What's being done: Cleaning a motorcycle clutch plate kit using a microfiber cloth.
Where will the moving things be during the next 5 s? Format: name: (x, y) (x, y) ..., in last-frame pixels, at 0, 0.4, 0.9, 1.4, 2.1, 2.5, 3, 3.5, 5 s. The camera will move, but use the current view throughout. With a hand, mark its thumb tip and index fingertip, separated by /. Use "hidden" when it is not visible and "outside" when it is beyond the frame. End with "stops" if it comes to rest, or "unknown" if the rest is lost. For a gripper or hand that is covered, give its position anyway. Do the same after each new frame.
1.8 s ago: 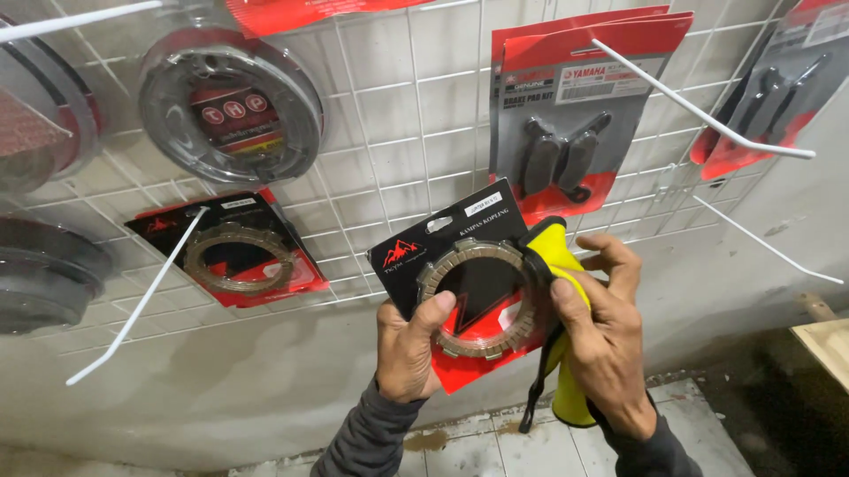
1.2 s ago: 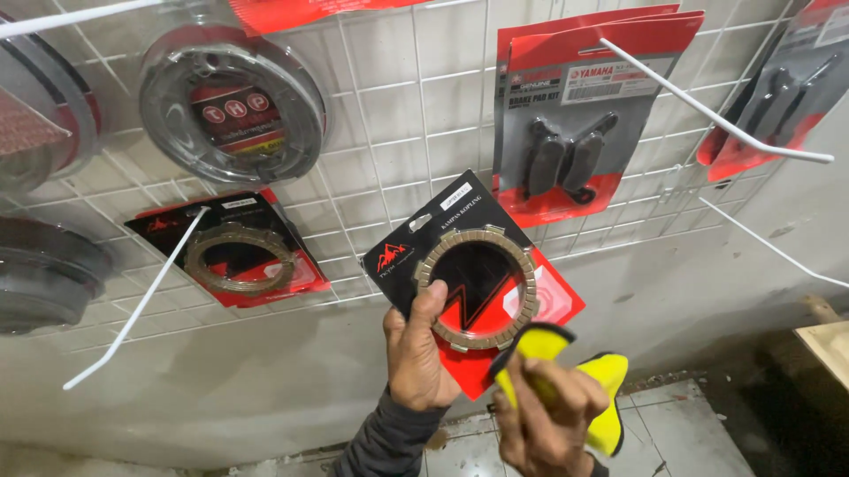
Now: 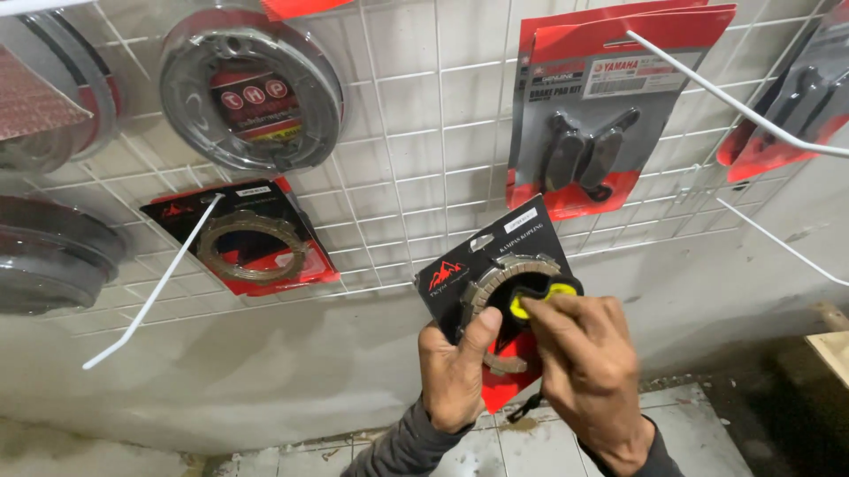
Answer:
packaged clutch plate kit: (499, 294) (506, 313) (518, 325) (517, 317) (523, 310) (524, 305) (516, 305) (518, 295) (520, 316)
yellow microfiber cloth: (543, 299) (555, 290) (587, 328) (578, 316) (577, 309) (566, 308) (537, 325) (538, 352) (566, 312)
left hand: (489, 320)/(500, 311) (505, 339)/(514, 319) (511, 344)/(522, 325) (514, 337)/(522, 332) (517, 331)/(518, 333) (499, 310)/(522, 307) (471, 288)/(503, 321) (453, 276)/(499, 290) (480, 298)/(507, 332)
right hand: (537, 332)/(526, 303) (551, 307)/(547, 273) (564, 306)/(563, 293) (545, 306)/(553, 284) (549, 290)/(559, 274) (560, 290)/(560, 267) (542, 342)/(524, 305) (532, 388)/(511, 364) (572, 323)/(551, 297)

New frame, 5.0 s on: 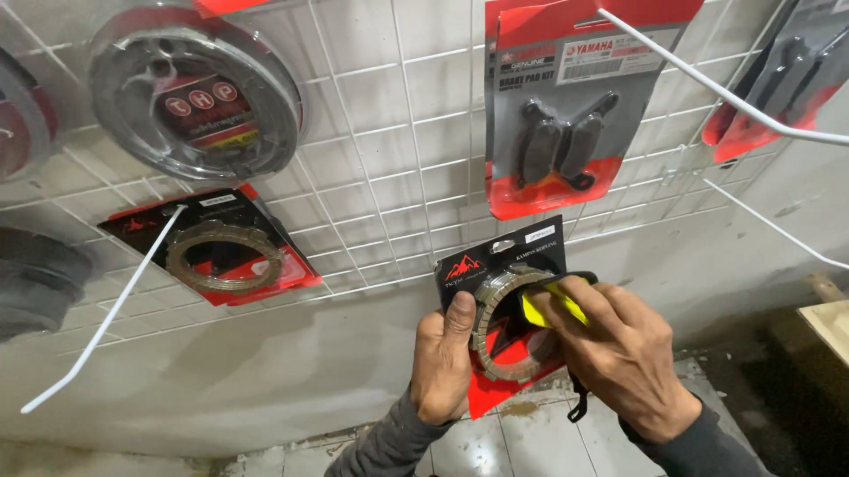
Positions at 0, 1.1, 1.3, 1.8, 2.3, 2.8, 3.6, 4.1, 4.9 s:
yellow microfiber cloth: (553, 309) (535, 375) (536, 393) (520, 375) (533, 398) (513, 414) (526, 402) (539, 402) (517, 412)
left hand: (464, 299)/(494, 331) (453, 301)/(493, 314) (446, 295)/(487, 314) (452, 295)/(492, 326) (457, 297)/(491, 334) (462, 298)/(483, 336) (453, 299)/(493, 326) (453, 302)/(491, 323) (453, 299)/(494, 314)
right hand: (561, 319)/(537, 294) (531, 340)/(525, 288) (529, 348)/(514, 322) (526, 344)/(513, 316) (523, 325)/(508, 301) (516, 354)/(498, 335) (535, 347)/(521, 324) (546, 336)/(536, 300) (524, 355)/(514, 322)

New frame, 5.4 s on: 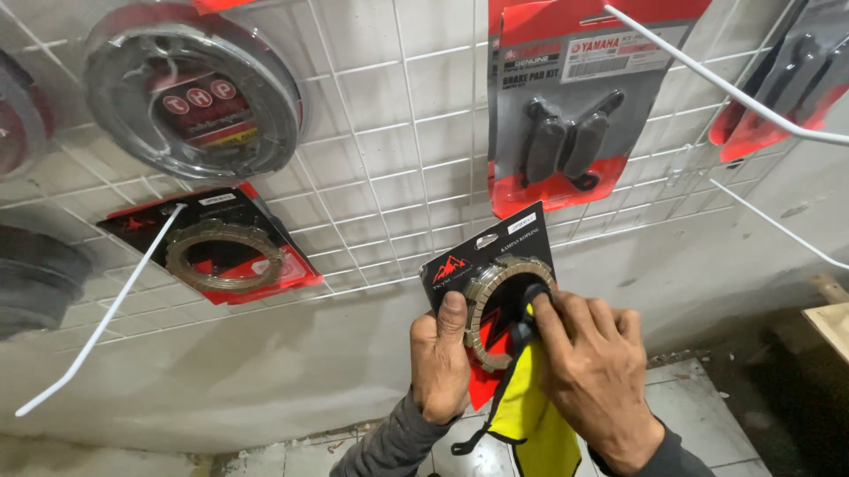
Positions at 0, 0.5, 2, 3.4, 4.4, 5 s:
packaged clutch plate kit: (500, 305) (495, 297) (511, 332) (519, 333) (498, 320) (501, 303)
yellow microfiber cloth: (528, 400) (539, 359) (571, 350) (543, 373) (560, 365) (577, 356)
left hand: (453, 296)/(493, 318) (464, 303)/(483, 341) (487, 335)/(501, 352) (495, 363)/(512, 324) (447, 328)/(463, 310) (440, 308)/(459, 295)
right hand: (544, 331)/(537, 292) (593, 322)/(575, 291) (580, 276)/(575, 270) (565, 357)/(553, 319) (568, 325)/(560, 290) (588, 317)/(589, 294)

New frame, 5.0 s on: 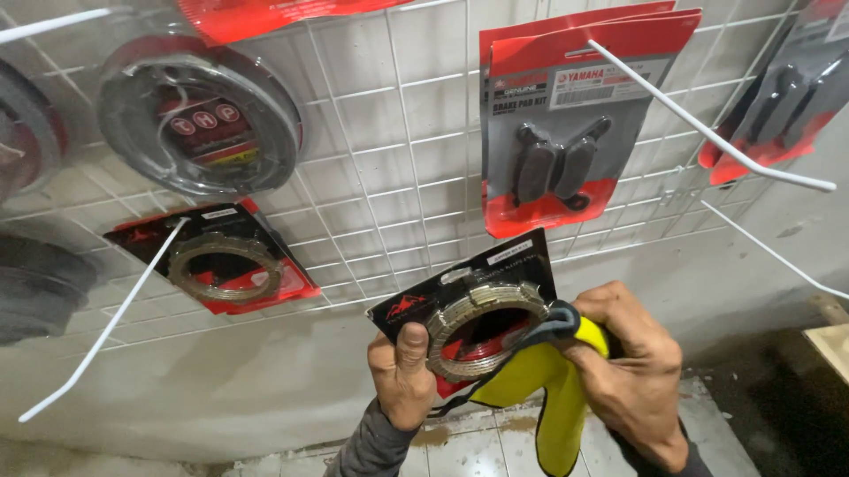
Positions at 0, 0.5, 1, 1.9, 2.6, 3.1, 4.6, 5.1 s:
packaged clutch plate kit: (478, 323) (457, 290) (411, 266) (412, 265) (418, 259) (418, 270) (436, 321) (427, 313)
yellow microfiber cloth: (547, 378) (521, 347) (488, 330) (517, 325) (512, 333) (517, 364) (521, 406) (509, 396)
left hand: (418, 326)/(439, 314) (388, 308)/(422, 299) (382, 290)/(383, 272) (379, 281)/(380, 263) (383, 272)/(386, 255) (385, 284)/(387, 266) (398, 330)/(401, 338) (383, 324)/(378, 327)
right hand: (559, 340)/(560, 318) (530, 318)/(528, 270) (524, 290)/(526, 268) (536, 279)/(525, 252) (517, 270)/(502, 262) (517, 301)/(508, 283) (525, 323)/(513, 327) (503, 334)/(500, 321)

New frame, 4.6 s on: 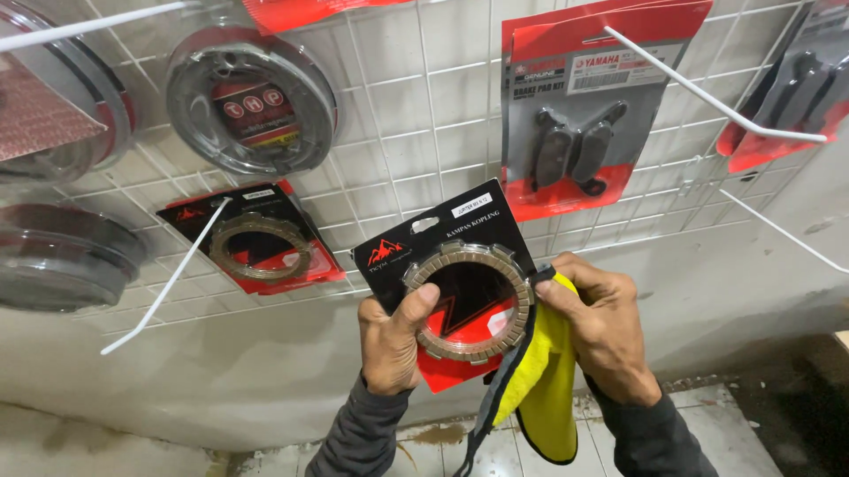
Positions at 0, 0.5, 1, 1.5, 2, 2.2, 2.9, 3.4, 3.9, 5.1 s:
packaged clutch plate kit: (460, 289) (451, 285) (453, 288) (443, 281) (439, 281) (449, 279) (452, 289) (458, 295) (453, 289) (450, 278)
yellow microfiber cloth: (539, 367) (527, 359) (522, 361) (521, 362) (522, 358) (503, 380) (534, 350) (560, 326) (560, 320) (526, 343)
left hand: (425, 295)/(428, 303) (411, 294)/(405, 296) (420, 296)/(424, 289) (405, 290)/(402, 292) (403, 293)/(407, 289) (414, 295)/(419, 291) (421, 301)/(426, 293) (427, 299)/(435, 290) (429, 298)/(435, 283) (413, 289)/(418, 285)
right hand: (544, 292)/(532, 296) (522, 303)/(520, 292) (526, 303)/(522, 300) (546, 306)/(533, 296) (553, 300)/(545, 311) (522, 315)/(519, 314) (548, 303)/(531, 297) (589, 279)/(570, 256) (539, 320)/(523, 283) (533, 343)/(516, 312)

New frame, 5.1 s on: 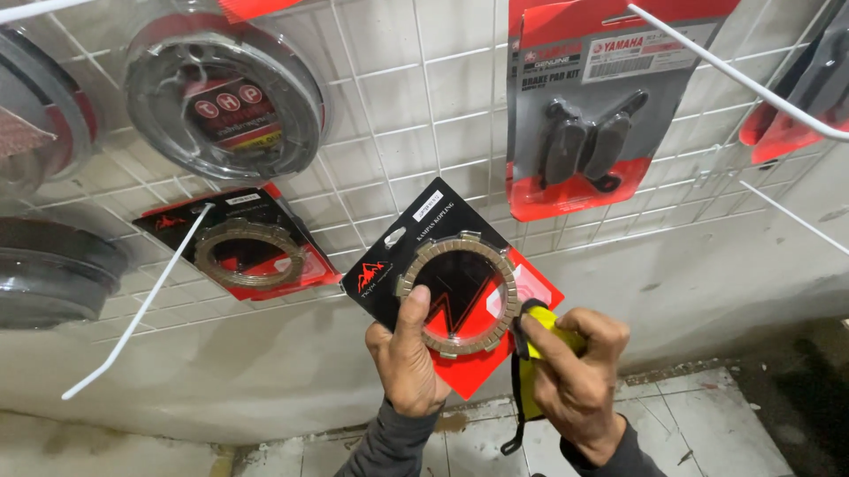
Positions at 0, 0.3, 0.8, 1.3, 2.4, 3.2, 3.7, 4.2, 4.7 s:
packaged clutch plate kit: (454, 288) (460, 285) (456, 290) (460, 296) (474, 315) (472, 312) (466, 302) (458, 298) (461, 294)
yellow microfiber cloth: (537, 355) (530, 368) (538, 350) (597, 352) (516, 370) (589, 370) (535, 331) (528, 331) (552, 388)
left hand: (415, 301)/(420, 295) (421, 296)/(427, 286) (413, 300)/(420, 293) (413, 295)/(430, 279) (443, 292)/(462, 295) (431, 302)/(449, 301) (428, 294)/(442, 295) (427, 291)/(431, 302) (435, 293)/(445, 287)
right hand: (545, 353)/(526, 322) (543, 375)/(518, 370) (541, 348)/(530, 326) (648, 327)/(646, 285) (526, 368)/(512, 355) (633, 321)/(614, 289) (534, 361)/(514, 329) (527, 357)/(500, 332) (561, 316)/(552, 295)

